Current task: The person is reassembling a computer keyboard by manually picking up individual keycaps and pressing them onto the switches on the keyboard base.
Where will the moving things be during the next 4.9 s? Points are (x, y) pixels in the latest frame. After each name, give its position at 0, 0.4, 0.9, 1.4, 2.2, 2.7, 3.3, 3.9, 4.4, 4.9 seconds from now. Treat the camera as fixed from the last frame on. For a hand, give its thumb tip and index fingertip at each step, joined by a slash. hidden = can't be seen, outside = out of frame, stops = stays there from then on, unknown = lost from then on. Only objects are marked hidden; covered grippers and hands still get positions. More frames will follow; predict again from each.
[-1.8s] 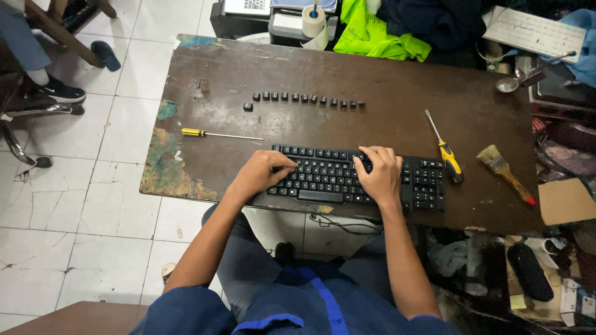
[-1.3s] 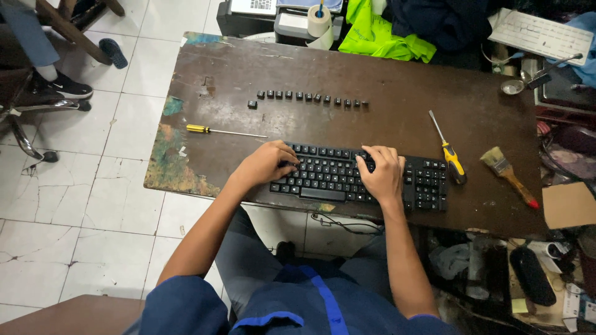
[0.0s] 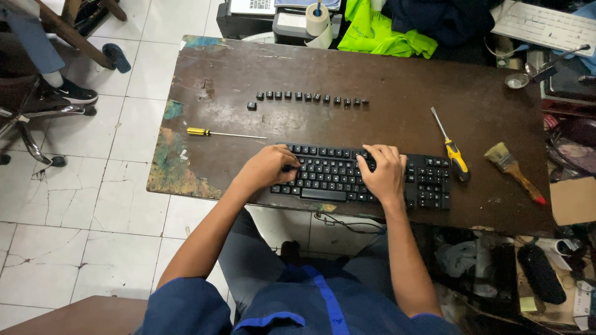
left hand: (294, 174)/(296, 168) (293, 173)/(293, 171) (294, 158)/(292, 156) (300, 189)/(301, 175) (337, 205)/(327, 174) (334, 205)/(328, 177) (333, 205)/(329, 178) (332, 204)/(327, 177) (335, 205)/(327, 179) (342, 207)/(333, 171)
right hand: (358, 157)/(364, 149) (358, 158)/(364, 149) (358, 158)/(364, 149) (361, 158)/(366, 146) (333, 196)/(345, 170) (330, 200)/(338, 177) (328, 197)/(337, 177) (329, 196)/(341, 178) (363, 189)/(365, 182) (458, 166)/(468, 156)

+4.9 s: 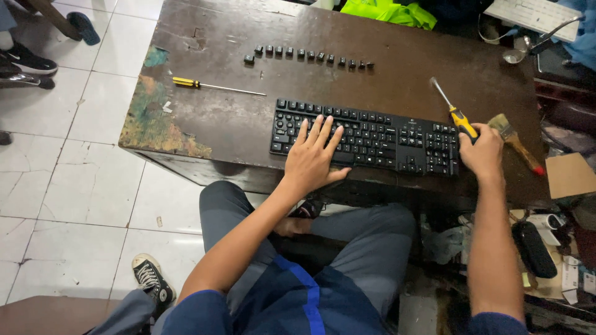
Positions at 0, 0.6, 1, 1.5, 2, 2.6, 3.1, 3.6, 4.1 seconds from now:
yellow and black flathead screwdriver: (456, 115) (407, 151) (393, 152) (400, 157) (399, 160) (397, 155) (429, 130) (425, 128) (439, 118)
left hand: (350, 170)/(342, 128) (351, 170)/(338, 126) (351, 170)/(337, 126) (351, 170)/(339, 129) (351, 168)/(344, 132) (352, 169)/(347, 138) (351, 168)/(348, 145) (342, 169)/(350, 144) (336, 172)/(326, 131)
right hand: (463, 134)/(473, 125) (416, 162)/(414, 142) (395, 163)/(395, 143) (408, 169)/(405, 151) (406, 170)/(401, 158) (408, 168)/(403, 148) (434, 144)/(437, 128) (425, 137)/(432, 125) (439, 129)/(444, 122)

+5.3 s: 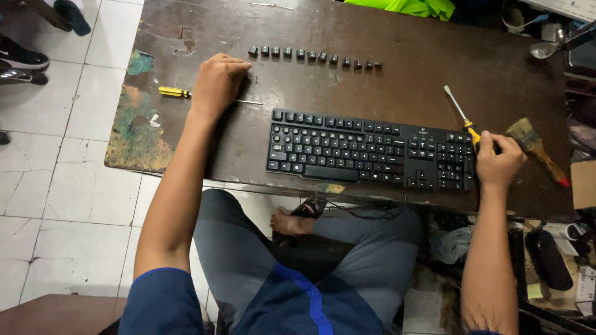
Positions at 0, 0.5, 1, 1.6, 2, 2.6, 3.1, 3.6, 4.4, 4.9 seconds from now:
black keycap: (246, 69) (280, 131) (278, 135) hidden hidden hidden hidden hidden hidden hidden
left hand: (238, 74)/(251, 66) (285, 137)/(282, 135) (275, 142)/(280, 139) (268, 145)/(281, 139) (268, 144)/(279, 139) (266, 142)/(279, 131) (267, 145)/(279, 139) (269, 136)/(266, 142) (268, 138)/(275, 136) (268, 137)/(272, 138)
right hand: (487, 132)/(486, 136) (485, 132)/(484, 135) (483, 132)/(482, 135) (483, 132)/(482, 134) (482, 133)/(482, 135) (483, 133)/(482, 135) (482, 131)/(481, 135) (483, 131)/(483, 133) (302, 149)/(307, 120) (301, 148)/(306, 120)

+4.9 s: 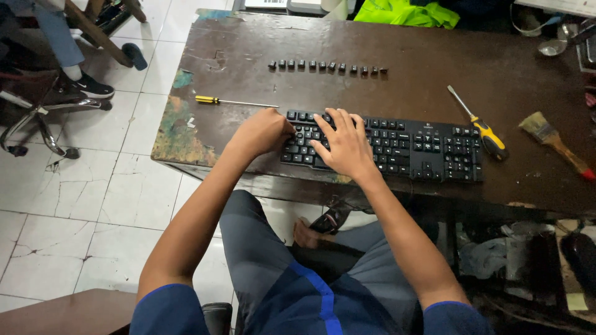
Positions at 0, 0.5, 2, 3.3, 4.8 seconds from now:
black keycap: (384, 71) (384, 71) (384, 71) (384, 69) (373, 126)
left hand: (285, 135)/(288, 137) (292, 138)/(292, 144) (307, 151)/(302, 134) (380, 149)/(374, 118) (374, 154)/(361, 115)
right hand: (313, 142)/(317, 118) (314, 142)/(317, 117) (313, 141)/(319, 118) (388, 69)/(384, 61) (374, 131)/(372, 123)

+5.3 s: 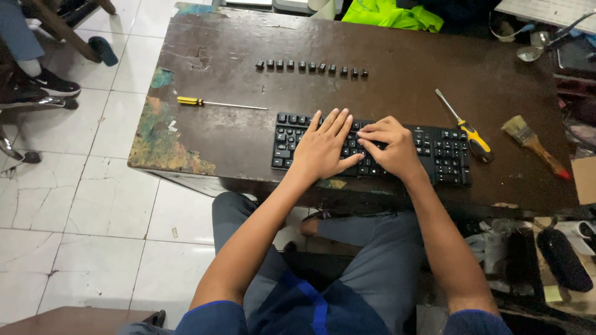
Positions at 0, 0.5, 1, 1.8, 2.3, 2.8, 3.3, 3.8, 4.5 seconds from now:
left hand: (359, 159)/(350, 118) (359, 158)/(350, 119) (359, 158)/(351, 119) (359, 157)/(356, 136) (357, 153)/(357, 134) (358, 153)/(359, 136) (357, 153)/(358, 132) (354, 147)/(357, 118) (343, 134)/(346, 122)
right hand: (360, 139)/(358, 135) (361, 139)/(359, 135) (360, 138)/(358, 134) (371, 109)/(370, 111) (366, 84)/(366, 65) (366, 80)/(365, 70) (365, 83)/(363, 77) stops

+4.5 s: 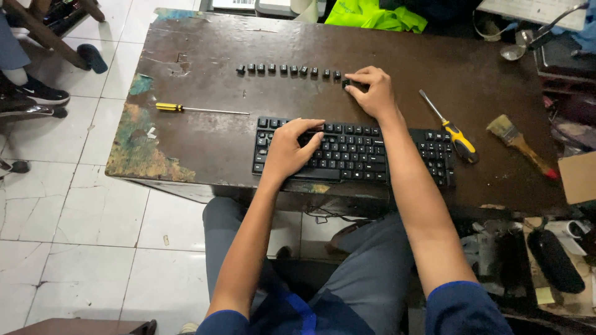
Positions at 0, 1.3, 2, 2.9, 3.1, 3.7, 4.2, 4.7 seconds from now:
black keycap: (346, 83) (344, 93) (346, 92) (344, 95) (341, 95) (328, 124) (325, 136) (326, 138)
left hand: (322, 135)/(325, 123) (257, 109)/(267, 103) (266, 109)/(277, 105) (272, 110)/(283, 106) (274, 109)/(284, 106) (283, 112)/(294, 112) stops
right hand: (347, 87)/(345, 75) (346, 101)/(345, 88) (350, 100)/(348, 86) (349, 103)/(343, 89) (345, 101)/(341, 90) (334, 132)/(330, 121) (333, 139)/(331, 135) (333, 139)/(332, 136)

